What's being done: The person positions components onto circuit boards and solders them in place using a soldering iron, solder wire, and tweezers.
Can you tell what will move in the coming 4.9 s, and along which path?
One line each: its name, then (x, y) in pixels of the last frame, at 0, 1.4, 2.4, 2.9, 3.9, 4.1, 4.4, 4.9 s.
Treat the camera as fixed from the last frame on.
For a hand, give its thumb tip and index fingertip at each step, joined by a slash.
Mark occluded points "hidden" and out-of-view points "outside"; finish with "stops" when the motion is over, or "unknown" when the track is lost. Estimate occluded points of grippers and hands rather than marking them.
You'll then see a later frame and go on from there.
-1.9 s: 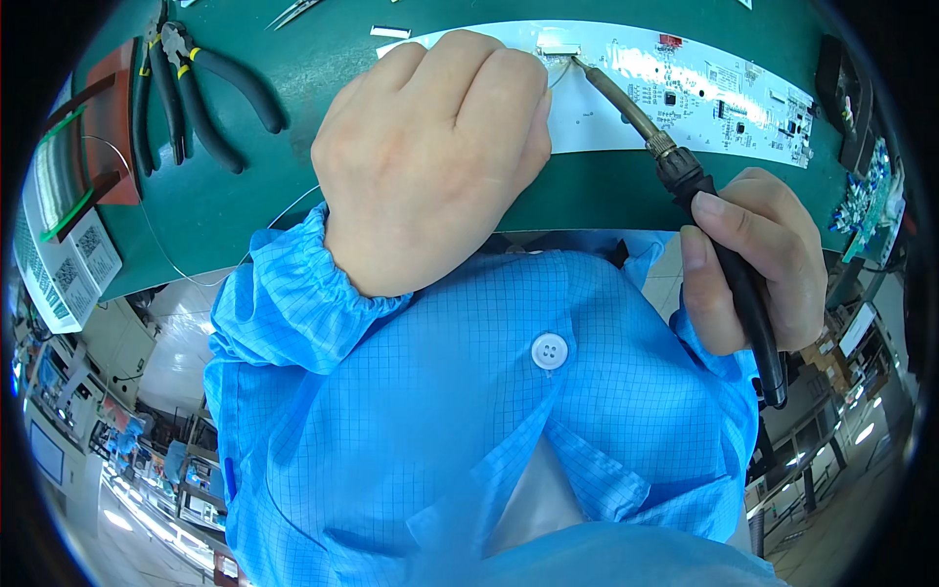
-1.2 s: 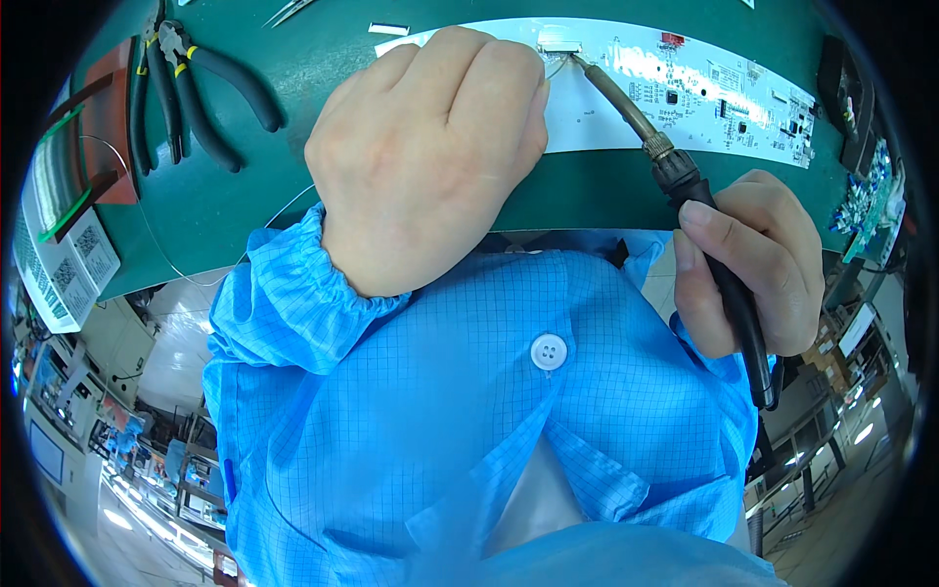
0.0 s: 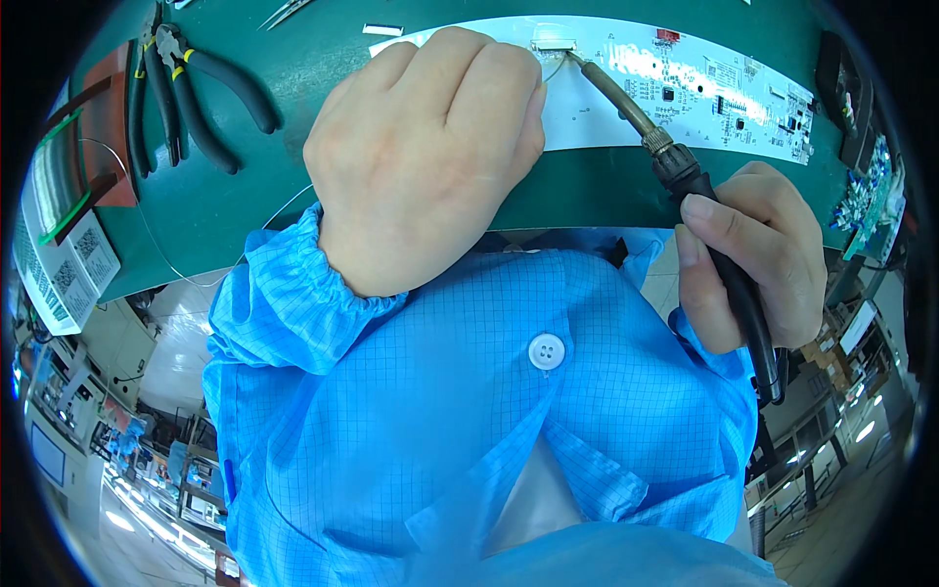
black-handled soldering iron: (681, 173) (691, 162) (698, 184) (689, 169) (692, 161) (691, 160) (695, 155) (860, 163)
right hand: (688, 225)/(703, 196) (701, 226)/(709, 191) (709, 240)/(724, 202) (699, 221)/(714, 185) (702, 223)/(705, 207) (705, 222)/(713, 195) (710, 221)/(716, 187) (854, 182)/(863, 185)

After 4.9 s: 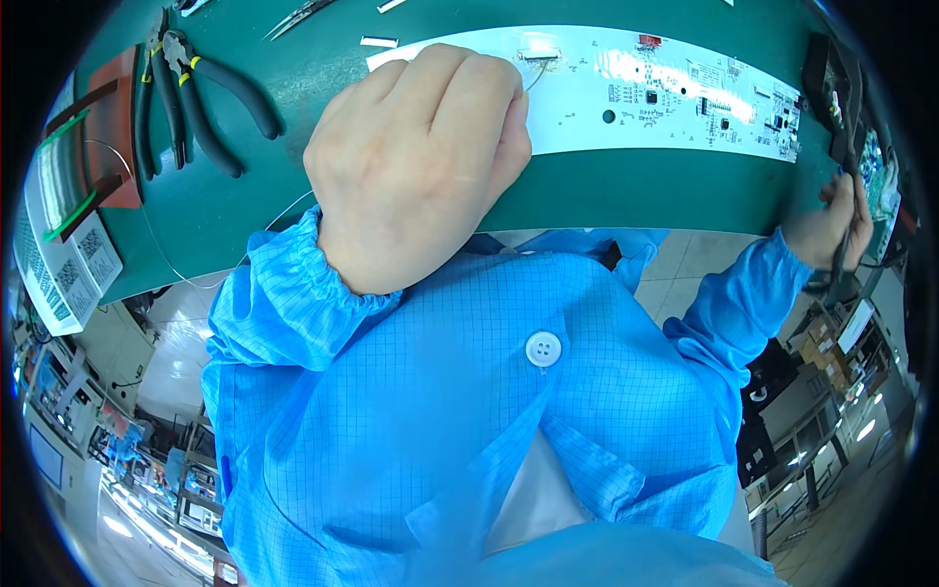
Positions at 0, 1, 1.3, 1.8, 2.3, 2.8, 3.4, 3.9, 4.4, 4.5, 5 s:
black-handled soldering iron: (850, 158) (665, 164) (665, 163) (660, 172) (661, 167) (685, 166) (676, 156) (685, 143) (694, 155) (691, 152) (683, 143)
right hand: (844, 178)/(854, 180) (682, 221)/(692, 194) (682, 219)/(691, 192) (670, 238)/(679, 211) (677, 232)/(687, 202) (702, 224)/(696, 185) (698, 224)/(699, 195) (704, 212)/(708, 179) (713, 226)/(717, 187) (712, 222)/(716, 185) (708, 215)/(707, 179)

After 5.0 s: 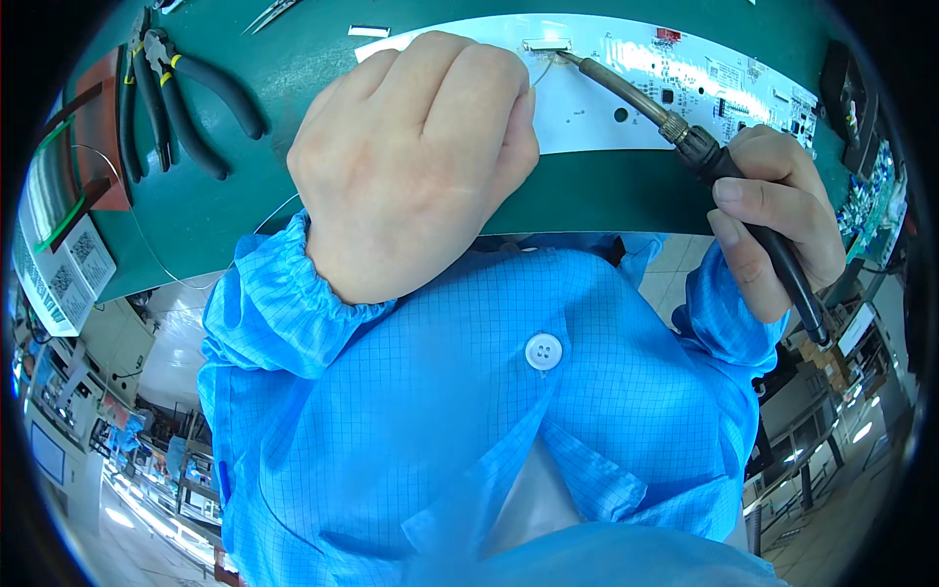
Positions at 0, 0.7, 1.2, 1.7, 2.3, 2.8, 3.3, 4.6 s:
black-handled soldering iron: (703, 153) (750, 174) (860, 175) (892, 218) hidden hidden hidden hidden
silver solder wire: (543, 73) (540, 77) (541, 84) (479, 107) hidden hidden (210, 274) (286, 128)
long white circuit board: (619, 84) (619, 84) (619, 84) (619, 84) (661, 98) (656, 72) hidden hidden
left hand: (494, 87)/(494, 82) (497, 92)/(493, 90) (497, 105)/(498, 93) (460, 120)/(468, 100) (457, 134)/(404, 73) (195, 237)/(133, 137) (397, 172)/(325, 128) (314, 134)/(272, 158)
right hand: (720, 224)/(723, 189) (748, 240)/(761, 203) (858, 214)/(868, 205) (896, 242)/(895, 244) (769, 134)/(783, 117) (845, 203)/(856, 206) unknown

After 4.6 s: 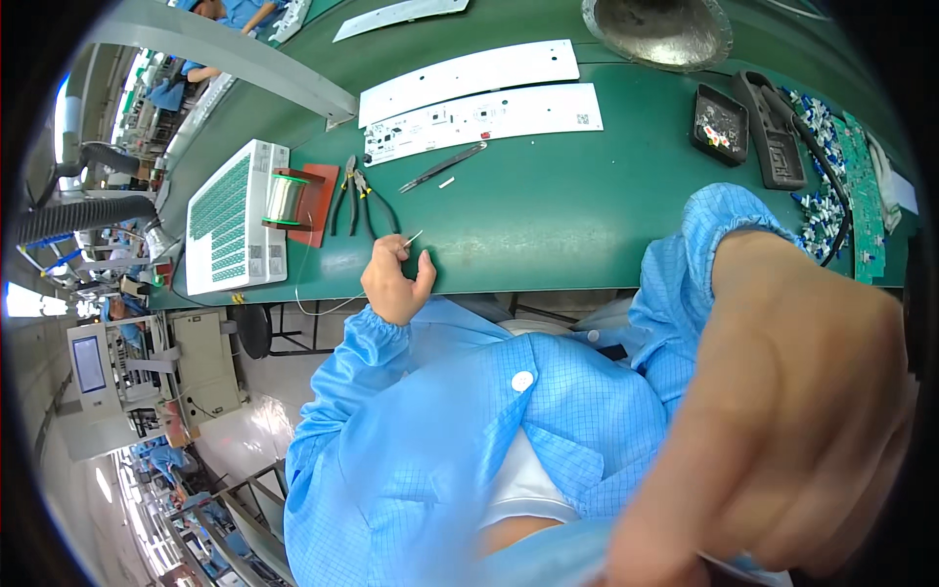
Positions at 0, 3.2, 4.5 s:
silver solder wire: (409, 242) (360, 277) (426, 254)
left hand: (421, 251)/(400, 252) (423, 222)/(415, 234) (414, 263)/(408, 261)
right hand: (719, 386)/(684, 361) (622, 38)/(627, 13) (555, 128)/(545, 84)

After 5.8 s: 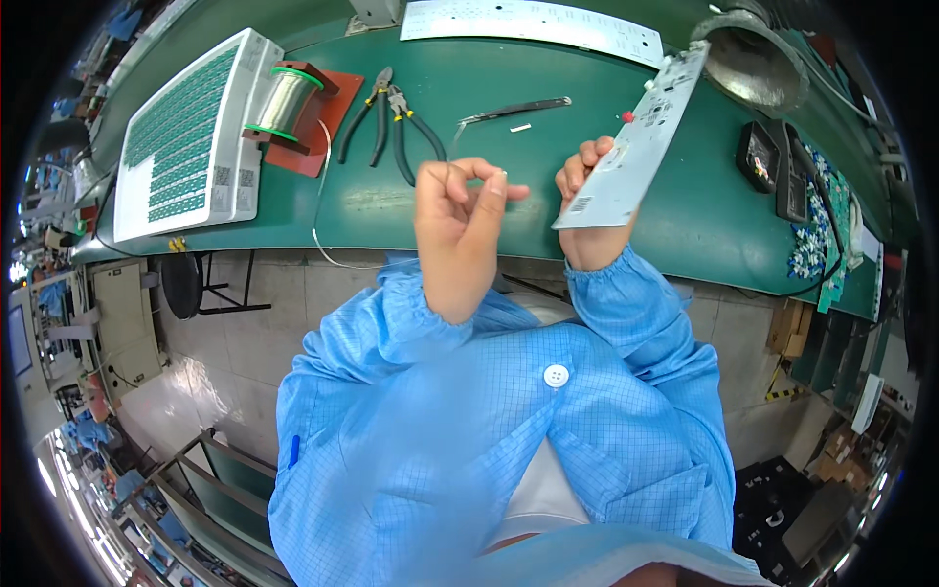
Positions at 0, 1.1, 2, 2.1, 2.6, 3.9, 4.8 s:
black-handled soldering iron: (803, 158) (803, 158) (803, 158) (803, 158) (803, 158) (767, 190) (764, 190)
silver solder wire: (453, 148) (349, 247) (375, 251) (432, 175) (582, 134) (494, 88) (444, 113)
long white circuit board: (646, 139) (615, 163) (597, 160) (606, 166) (623, 170) stops
dark metal tweezers: (516, 109) (516, 109) (516, 109) (516, 109) (516, 109) (518, 109) (464, 152)
left hand: (499, 178)/(465, 188) (454, 261)/(412, 285) (466, 218)/(442, 226) (465, 191)/(440, 198) (545, 154)/(556, 145) (500, 115)/(500, 96) (502, 162)/(494, 150)
right hand: (606, 149)/(603, 149) (445, 267)/(443, 246) (663, 168)/(602, 113) (677, 186)/(625, 124) (802, 215)/(798, 205) (770, 197)/(779, 205) (767, 198)/(776, 202)

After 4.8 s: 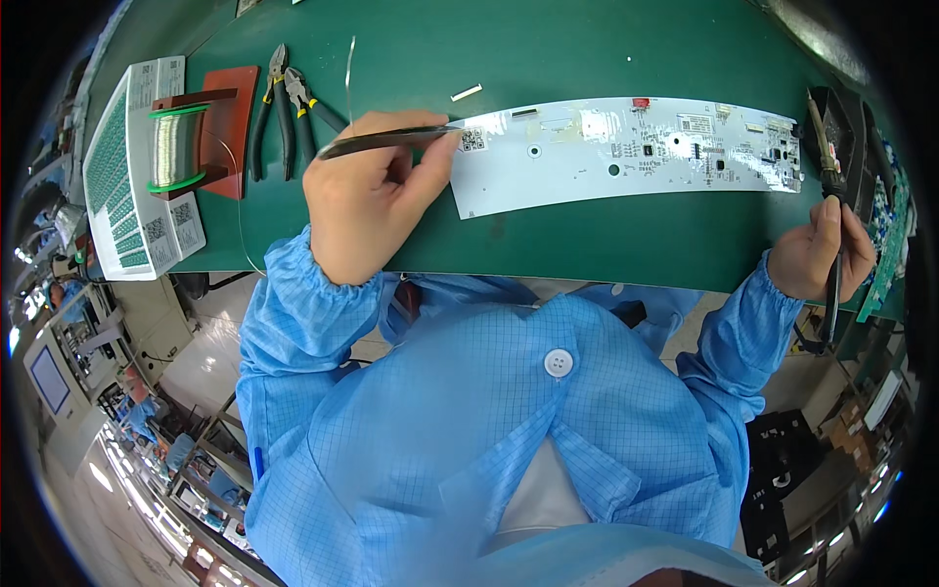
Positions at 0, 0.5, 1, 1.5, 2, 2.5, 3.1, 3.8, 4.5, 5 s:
black-handled soldering iron: (832, 185) (832, 182) (830, 180) (830, 178) (832, 178) (745, 170) (717, 174) (707, 171) (694, 174) (678, 185)
silver solder wire: (349, 95) (378, 57) (386, 67) (404, 87) (420, 73) (441, 77) (431, 76) (437, 91) (447, 100) (442, 99)
dark metal tweezers: (393, 136) (410, 89) (421, 110) (431, 133) (441, 134) (464, 141) (455, 141) (461, 162) (464, 185) (461, 186)
small white strip connector: (524, 113) (524, 113) (530, 122) (531, 122) (543, 123) (561, 124) stops
left hand: (447, 143)/(433, 127) (479, 109)/(467, 86) (488, 130)/(473, 110) (495, 144)/(481, 113) (505, 141)/(497, 110) (522, 148)/(519, 118) (520, 148)/(516, 114) (521, 154)/(522, 121) (519, 156)/(525, 128) (511, 156)/(521, 123)
right hand: (835, 202)/(846, 213) (831, 199)/(843, 212) (829, 198)/(841, 211) (833, 200)/(843, 213) (834, 198)/(845, 211) (739, 197)/(770, 183) (712, 212)/(755, 196) (703, 208)/(745, 189) (694, 216)/(734, 196) (680, 236)/(710, 215)

